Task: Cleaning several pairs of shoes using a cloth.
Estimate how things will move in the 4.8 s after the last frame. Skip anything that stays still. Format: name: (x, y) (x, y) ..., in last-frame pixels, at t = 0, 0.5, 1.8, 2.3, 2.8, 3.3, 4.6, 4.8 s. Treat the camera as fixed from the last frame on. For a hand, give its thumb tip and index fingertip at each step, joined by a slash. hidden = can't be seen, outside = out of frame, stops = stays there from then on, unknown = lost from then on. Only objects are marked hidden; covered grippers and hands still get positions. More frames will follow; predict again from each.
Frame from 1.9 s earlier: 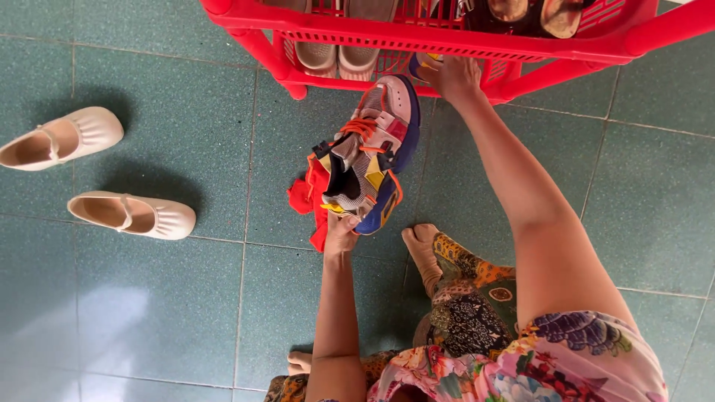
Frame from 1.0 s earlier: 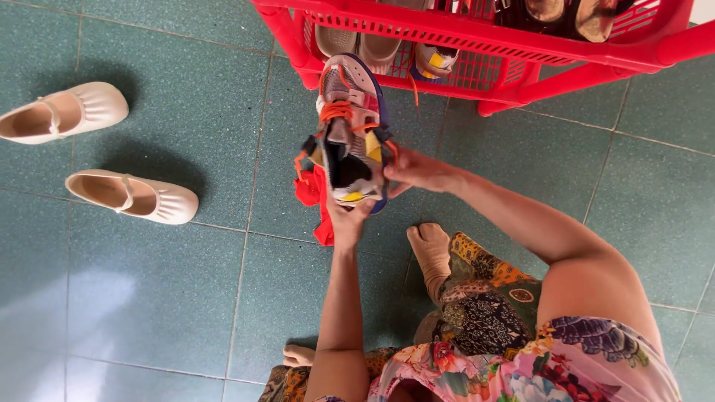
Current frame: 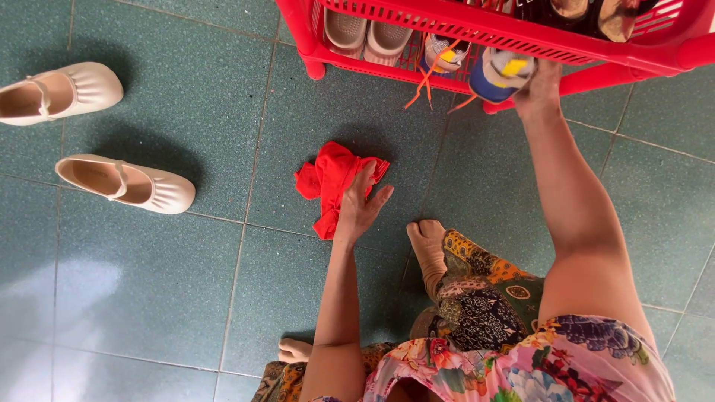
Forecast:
multicolored sneaker with orange laces: (503, 67) (493, 65) (488, 46) stops
cream Mary Jane flat: (127, 184) (127, 184) (127, 184) (127, 184) (127, 184) (127, 184) (87, 179) (88, 181)
cream Mary Jane flat: (59, 94) (59, 94) (59, 94) (59, 94) (59, 94) (59, 94) (53, 93) (79, 92)
left hand: (391, 188)/(373, 161) (396, 192)/(380, 166) (371, 185)/(353, 162) (366, 183)/(348, 161) (361, 180)/(342, 161) (352, 177)/(328, 159) (245, 176)/(214, 166) (244, 179)/(217, 168)
right hand: (536, 42)/(525, 34) (513, 35)/(521, 31) outside outside outside outside (175, 107)/(129, 89) (180, 100)/(154, 84)

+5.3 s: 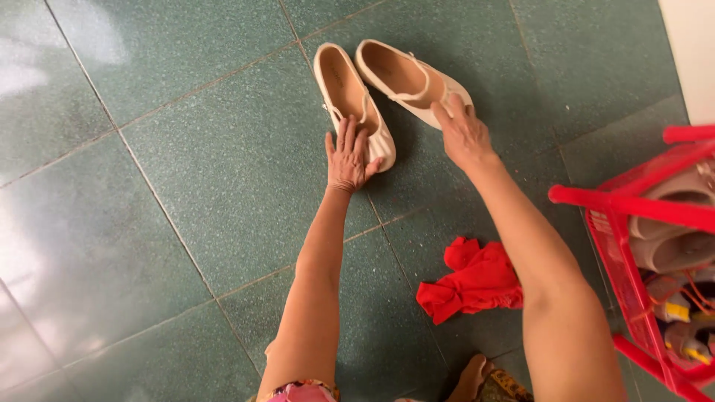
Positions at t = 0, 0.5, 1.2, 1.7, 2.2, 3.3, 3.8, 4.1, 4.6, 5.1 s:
red cloth: (474, 281) (463, 258) (514, 218) (584, 289) (447, 276) (528, 256) (454, 268) (552, 242) (469, 289) (538, 267)
cream Mary Jane flat: (353, 106) (361, 125) (398, 205) (473, 268) (474, 258) (441, 302) (445, 251) (440, 282) (441, 332) (450, 281)
cream Mary Jane flat: (413, 83) (416, 118) stops
left hand: (386, 161)/(369, 131) (379, 163)/(364, 142) (390, 173)/(382, 183) (411, 212)/(425, 210) (432, 244)/(448, 227) (468, 260)/(466, 237) (426, 227)/(433, 213) (446, 244)/(444, 217) (461, 254)/(446, 251) (474, 285)/(475, 239)
right hand: (447, 132)/(437, 113) (453, 265)/(452, 238) (518, 214)/(513, 219) (604, 240)/(598, 224) (458, 266)/(455, 252) (544, 230)/(535, 221) (456, 260)/(468, 248) (542, 235)/(581, 226) (435, 291)/(447, 269) (539, 247)/(554, 227)

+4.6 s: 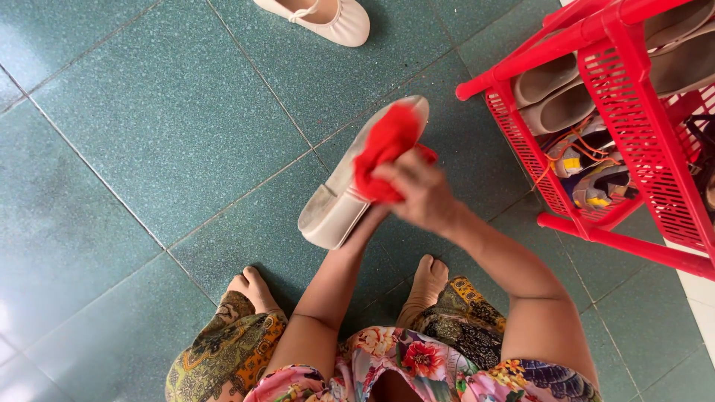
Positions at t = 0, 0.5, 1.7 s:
red cloth: (389, 151) (452, 119) (412, 172)
cream Mary Jane flat: (355, 179) (377, 158) (373, 125)
left hand: (399, 151)/(384, 153) (423, 190)/(417, 146) (352, 134)/(373, 120)
right hand: (379, 192)/(384, 163) (467, 125)/(475, 98) (410, 175)/(424, 161)

